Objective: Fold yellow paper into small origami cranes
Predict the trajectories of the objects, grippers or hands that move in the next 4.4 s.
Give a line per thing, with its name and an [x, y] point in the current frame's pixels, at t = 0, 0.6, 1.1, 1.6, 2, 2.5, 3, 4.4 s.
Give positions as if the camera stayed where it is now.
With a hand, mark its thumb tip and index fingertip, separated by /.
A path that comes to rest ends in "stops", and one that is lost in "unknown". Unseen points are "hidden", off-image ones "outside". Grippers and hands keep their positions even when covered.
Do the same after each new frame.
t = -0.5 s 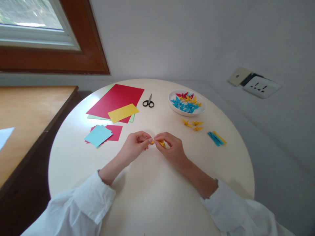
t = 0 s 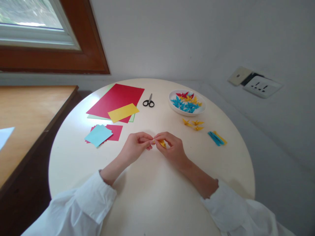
yellow origami crane: [161, 142] [161, 142] [156, 136] [153, 136] [153, 137] [153, 141] [152, 140] [150, 138]
left hand: [156, 141]/[154, 142] [157, 141]/[154, 141] [152, 138]/[149, 139] [153, 138]/[150, 139] [151, 139]/[151, 140] [149, 139]/[151, 139] [153, 138]/[152, 135] [154, 137]/[152, 138]

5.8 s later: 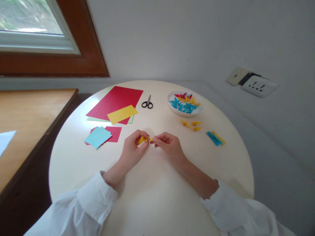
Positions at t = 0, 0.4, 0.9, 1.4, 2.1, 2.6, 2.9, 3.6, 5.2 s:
left hand: [148, 141]/[148, 139] [148, 141]/[148, 140] [147, 141]/[147, 140] [147, 141]/[147, 139] [148, 142]/[148, 140] [151, 141]/[153, 132] [151, 143]/[154, 133] [152, 142]/[153, 136] [146, 146]/[149, 148]
right hand: [152, 138]/[155, 141] [152, 139]/[155, 142] [152, 140]/[156, 143] [152, 141]/[156, 138] [151, 142]/[153, 136] [154, 139]/[156, 134] [154, 140]/[155, 134] [152, 140]/[153, 132] [167, 147]/[163, 141]

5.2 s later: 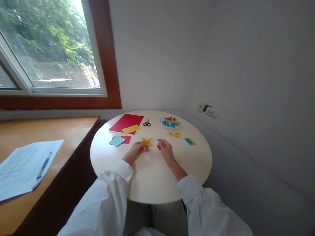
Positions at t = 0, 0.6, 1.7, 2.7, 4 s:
right hand: [159, 141]/[158, 141] [160, 141]/[158, 140] [152, 142]/[150, 137] [153, 139]/[152, 141] [153, 140]/[153, 142]

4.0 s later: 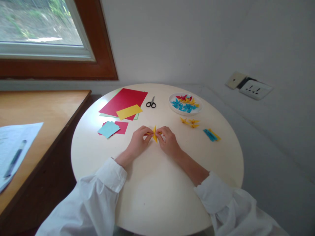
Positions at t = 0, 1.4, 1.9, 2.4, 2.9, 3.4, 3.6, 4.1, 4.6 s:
left hand: [150, 135]/[153, 136] [150, 131]/[149, 134] [150, 130]/[148, 132] [147, 135]/[153, 126] [152, 136]/[153, 132] [155, 138]/[154, 134] [156, 140]/[154, 134] [155, 138]/[153, 132] [154, 133]/[150, 128]

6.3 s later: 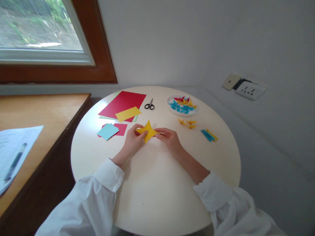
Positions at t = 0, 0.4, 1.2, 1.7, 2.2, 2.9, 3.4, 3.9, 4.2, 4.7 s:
yellow origami crane: [149, 131] [150, 132] [152, 135] [152, 137] [152, 139] [152, 140] [150, 136] [151, 135] [154, 132] [153, 132]
left hand: [148, 131]/[144, 129] [147, 129]/[147, 126] [150, 134]/[149, 136] [151, 136]/[150, 135] [152, 135]/[153, 137] [153, 136]/[154, 139] [150, 132]/[151, 134] [152, 133]/[153, 135] [154, 135]/[155, 129] [152, 134]/[148, 127]

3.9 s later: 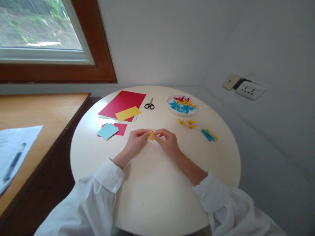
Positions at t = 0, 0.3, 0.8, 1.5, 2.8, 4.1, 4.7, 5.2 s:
left hand: [152, 133]/[153, 135] [154, 134]/[155, 129] [152, 134]/[148, 127] [150, 134]/[146, 130] [152, 134]/[151, 133] stops
right hand: [154, 136]/[153, 136] [155, 133]/[155, 134] [155, 133]/[159, 131] [155, 134]/[155, 135] [155, 134]/[155, 135] [154, 134]/[155, 135] [155, 134]/[156, 133] [152, 135]/[154, 136]

